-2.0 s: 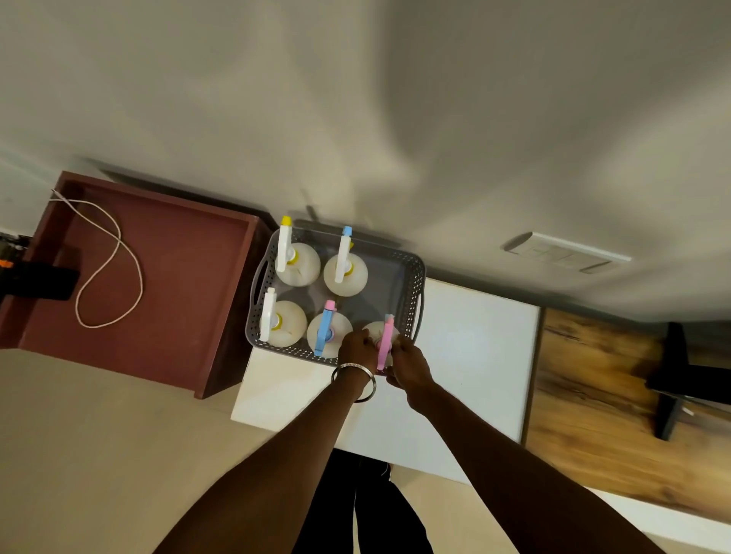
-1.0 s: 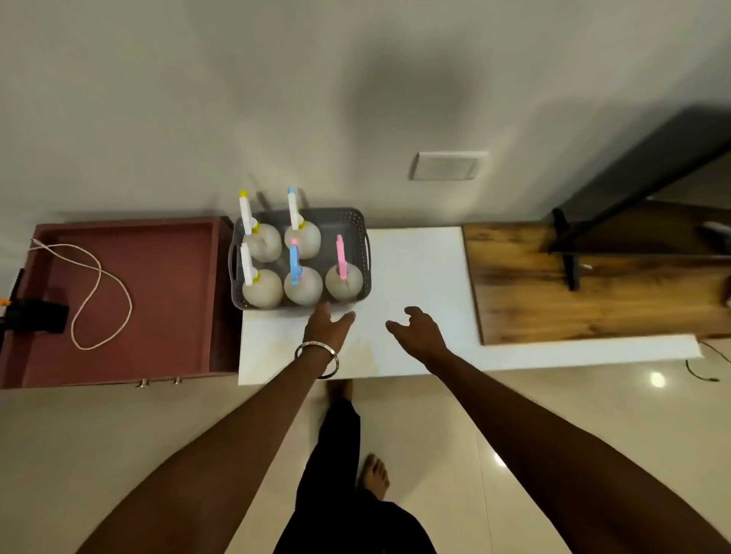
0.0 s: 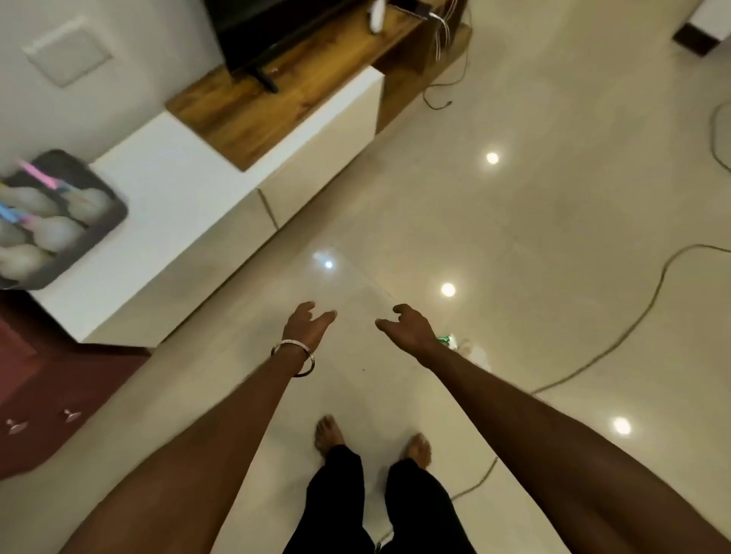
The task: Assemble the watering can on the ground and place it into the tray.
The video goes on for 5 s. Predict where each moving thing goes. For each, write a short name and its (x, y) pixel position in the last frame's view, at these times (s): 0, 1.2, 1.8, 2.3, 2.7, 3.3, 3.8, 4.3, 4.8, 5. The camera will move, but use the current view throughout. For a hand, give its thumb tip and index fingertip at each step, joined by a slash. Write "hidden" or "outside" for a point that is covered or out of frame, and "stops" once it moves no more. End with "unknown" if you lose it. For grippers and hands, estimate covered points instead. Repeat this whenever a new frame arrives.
white plastic bottle with red sticker: (477, 359) (477, 359) (476, 354) (475, 352) (426, 341) (409, 345) (415, 345) (415, 344) (427, 343) (429, 342)
green and white spray head: (449, 342) (449, 342) (449, 342) (449, 342) (449, 342) (449, 340) (493, 324) (490, 327) (464, 329) (462, 327)
left hand: (337, 312)/(319, 305) (477, 342)/(468, 338) (483, 352)/(463, 339) (480, 350)/(464, 343) (422, 338)/(421, 338) (404, 344)/(404, 344) (411, 343)/(411, 345) (410, 342)/(410, 344) (423, 341)/(422, 342) (425, 339)/(423, 340)
right hand: (377, 320)/(395, 308) (486, 364)/(493, 365) (481, 372)/(486, 371) (476, 376)/(480, 374) (459, 357)/(462, 356) (447, 340)/(447, 352) (484, 325)/(482, 328) (481, 327)/(478, 330) (458, 332)/(456, 334) (457, 330)/(455, 331)

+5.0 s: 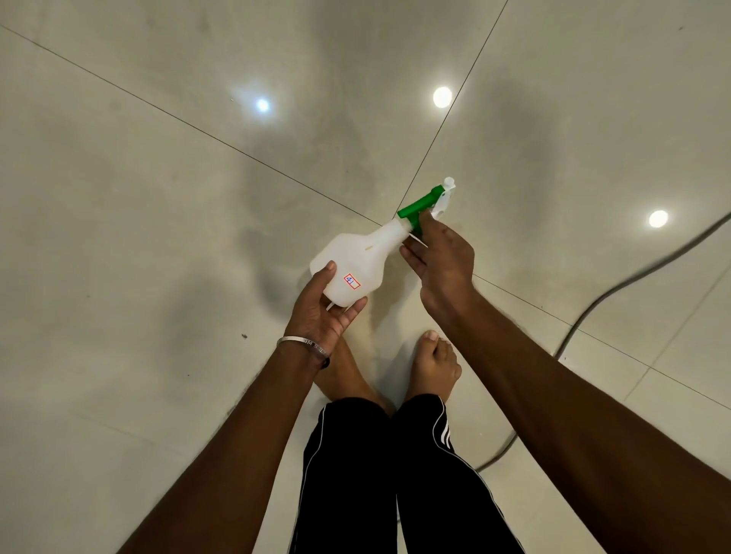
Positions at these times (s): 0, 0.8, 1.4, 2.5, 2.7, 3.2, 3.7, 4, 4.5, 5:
white plastic bottle with red sticker: (352, 266) (368, 268) (394, 257) (367, 269) (360, 264) (247, 245) hidden hidden hidden hidden
green and white spray head: (435, 202) (428, 192) (451, 178) (412, 187) (382, 189) (217, 122) hidden hidden hidden hidden
left hand: (335, 266)/(339, 264) (366, 275)/(355, 263) (415, 301)/(358, 247) (344, 264)/(337, 267) (341, 252)/(338, 255) (166, 197)/(229, 199) unknown
right hand: (421, 217)/(415, 220) (411, 215)/(409, 220) (431, 198)/(432, 203) (393, 219)/(400, 214) (386, 265)/(389, 220) (268, 181)/(263, 182) unknown

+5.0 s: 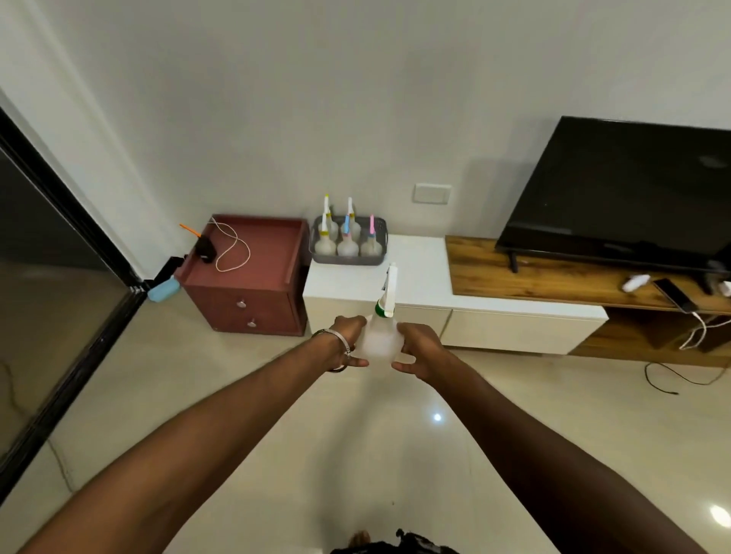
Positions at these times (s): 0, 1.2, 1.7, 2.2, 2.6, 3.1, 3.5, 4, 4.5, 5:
white plastic bottle with red sticker: (380, 340) (358, 194) (369, 178) (379, 211) (373, 227) stops
green and white spray head: (389, 290) (360, 157) (372, 155) (387, 192) (377, 213) (376, 219) (376, 222) (375, 208) stops
left hand: (366, 321)/(367, 326) (348, 171)/(350, 180) unknown
right hand: (396, 330)/(389, 331) (367, 175)/(367, 181) (377, 165)/(372, 163) (384, 197)/(384, 201) (377, 212)/(377, 215) (376, 218)/(373, 222) (379, 220)/(376, 219) (382, 203)/(379, 205) (388, 217)/(389, 222) (395, 284)/(396, 285)

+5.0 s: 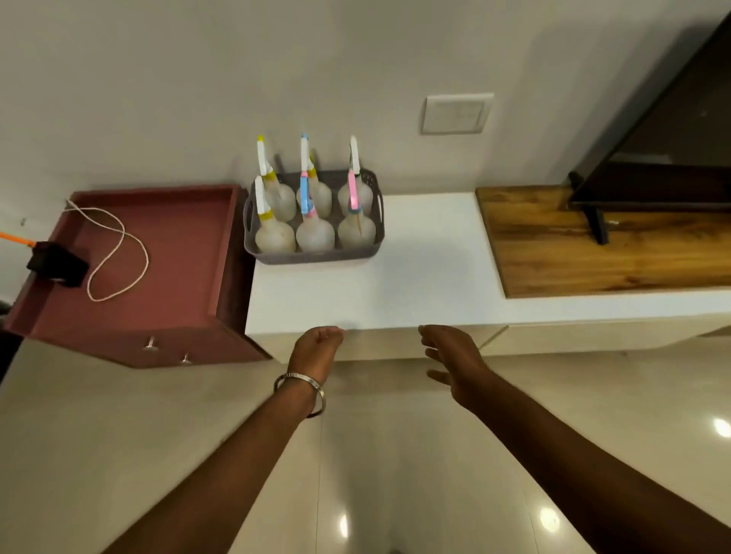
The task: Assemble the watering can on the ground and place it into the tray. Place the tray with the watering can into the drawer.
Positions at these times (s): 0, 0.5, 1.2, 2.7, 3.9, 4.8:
white drawer: (375, 344) (375, 344) (375, 344) (374, 389) (380, 415) (380, 393)
left hand: (342, 333)/(345, 331) (342, 385)/(345, 386) (307, 368)/(339, 374) (315, 438)/(349, 434) (315, 508)/(345, 500) outside/(317, 548)
right hand: (419, 330)/(421, 330) (424, 386)/(425, 387) (408, 366)/(393, 371) (419, 434)/(389, 432) (422, 501)/(395, 498) outside/(424, 540)

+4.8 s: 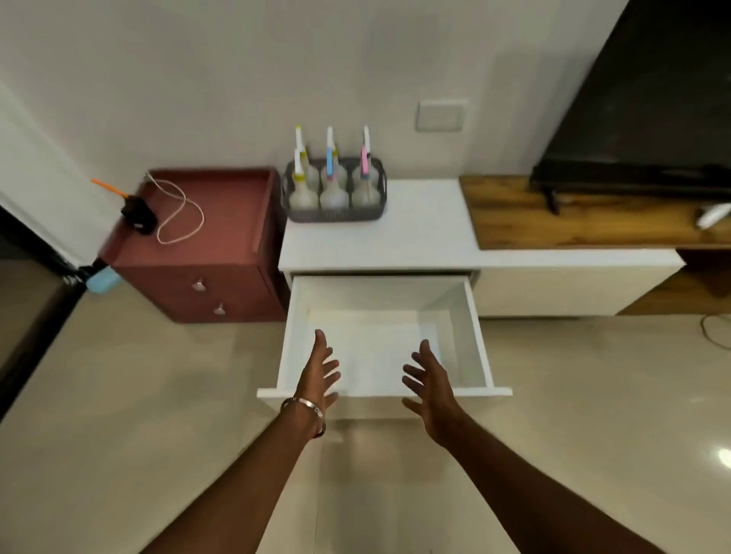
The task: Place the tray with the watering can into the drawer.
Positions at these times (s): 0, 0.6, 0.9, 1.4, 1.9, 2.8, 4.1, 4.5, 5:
spray bottle with pink head: (365, 193) (365, 193) (365, 193) (365, 193) (365, 193) (365, 193) (382, 218) (403, 248) (424, 296)
white plastic bottle with red sticker: (365, 175) (365, 175) (365, 175) (365, 175) (365, 175) (365, 175) (378, 189) (398, 216) (416, 258)
green and white spray head: (367, 137) (367, 137) (367, 137) (367, 137) (367, 137) (367, 137) (382, 152) (403, 178) (425, 224)
grey perforated plastic tray: (335, 191) (335, 191) (335, 191) (335, 191) (335, 191) (335, 191) (348, 207) (365, 238) (380, 286)
left hand: (319, 331)/(337, 348) (311, 175)/(300, 211) (289, 132)/(278, 170) (291, 81)/(285, 118) (269, 108)/(276, 108) (288, 180)/(289, 179) (292, 198)/(299, 194) (303, 233)/(309, 228) (316, 284)/(317, 276)
right hand: (421, 344)/(408, 354) (393, 209)/(427, 206) (392, 153)/(424, 165) (378, 90)/(399, 111) (380, 109)/(387, 113) (374, 175)/(387, 177) (395, 199)/(399, 201) (414, 225)/(418, 228) (430, 269)/(433, 273)

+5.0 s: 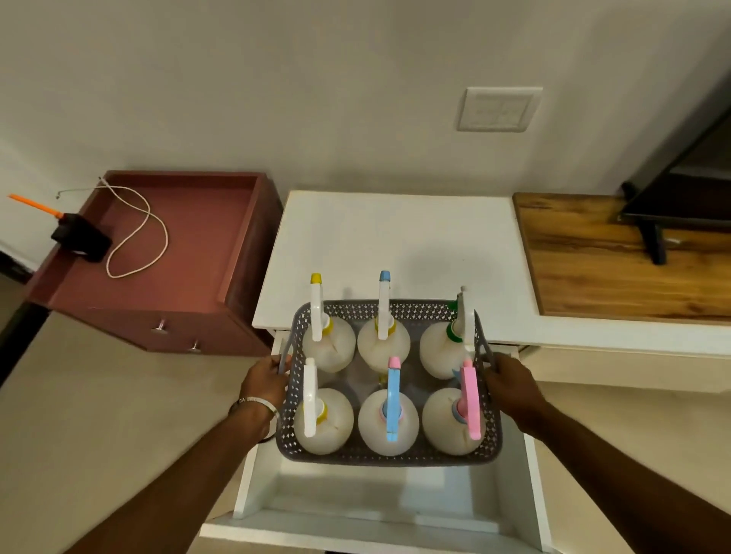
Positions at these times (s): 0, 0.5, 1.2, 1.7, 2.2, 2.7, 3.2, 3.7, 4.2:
spray bottle with pink head: (455, 418) (452, 468) (432, 468) (430, 463) (428, 463) (428, 463) (428, 463) (428, 463) (425, 396)
white plastic bottle with red sticker: (447, 348) (446, 399) (429, 411) (428, 410) (427, 411) (427, 411) (427, 411) (427, 411) (423, 356)
green and white spray head: (466, 318) (465, 384) (441, 402) (440, 402) (438, 404) (438, 404) (438, 404) (438, 404) (433, 349)
grey perforated plastic tray: (388, 383) (394, 430) (387, 435) (386, 433) (387, 431) (381, 437) (381, 437) (381, 437) (385, 375)
white drawer: (391, 480) (391, 480) (391, 480) (391, 480) (391, 480) (391, 480) (391, 480) (411, 412) (403, 394)
left hand: (292, 374)/(294, 364) (309, 418)/(308, 411) (321, 422)/(320, 420) (321, 421)/(319, 417) (311, 428)/(306, 416) (293, 447)/(295, 437) outside (263, 520)/(296, 525) (288, 423)/(311, 438)
right hand: (466, 366)/(470, 370) (471, 415)/(470, 416) (450, 428)/(451, 422) (451, 425)/(450, 418) (446, 427)/(455, 421) (464, 459)/(477, 445) outside (459, 543)/(426, 542) (455, 441)/(425, 452)

